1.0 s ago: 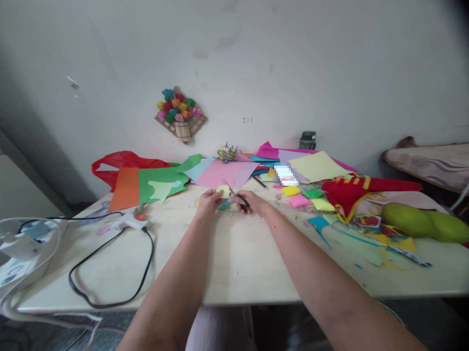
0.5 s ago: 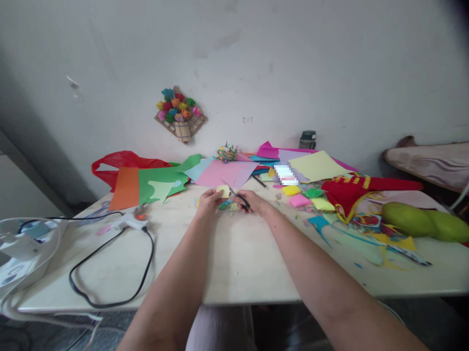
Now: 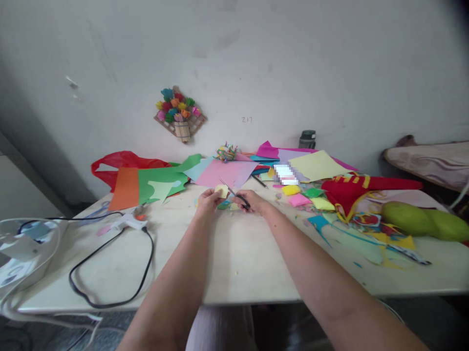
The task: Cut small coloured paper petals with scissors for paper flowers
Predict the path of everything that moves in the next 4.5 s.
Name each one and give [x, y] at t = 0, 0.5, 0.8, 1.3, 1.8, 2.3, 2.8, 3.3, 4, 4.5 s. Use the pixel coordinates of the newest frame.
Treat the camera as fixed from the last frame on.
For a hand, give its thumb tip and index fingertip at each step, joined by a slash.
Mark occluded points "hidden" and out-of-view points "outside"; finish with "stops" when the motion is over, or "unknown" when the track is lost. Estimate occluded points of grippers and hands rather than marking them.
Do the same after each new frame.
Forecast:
black-handled scissors: [237, 197] [238, 197] [238, 197] [238, 197] [237, 195] [241, 187] [241, 188] [241, 188] [236, 197] [236, 197]
small pale yellow paper piece: [222, 191] [221, 191] [221, 191] [220, 191] [221, 191] [230, 191] [230, 198] [227, 195] [222, 192] [222, 192]
left hand: [223, 190]/[218, 194] [223, 190]/[217, 193] [222, 189]/[218, 193] [222, 189]/[217, 193] [221, 189]/[218, 192] [228, 194]/[227, 194] [231, 197]/[227, 198] [228, 194]/[224, 196] [222, 190]/[218, 194] [222, 190]/[218, 194]
right hand: [230, 199]/[236, 201] [230, 200]/[236, 202] [230, 202]/[237, 202] [231, 202]/[239, 202] [230, 201]/[236, 200] [231, 192]/[236, 188] [235, 195]/[236, 187] [232, 191]/[237, 192] [228, 199]/[233, 203] [228, 200]/[234, 203]

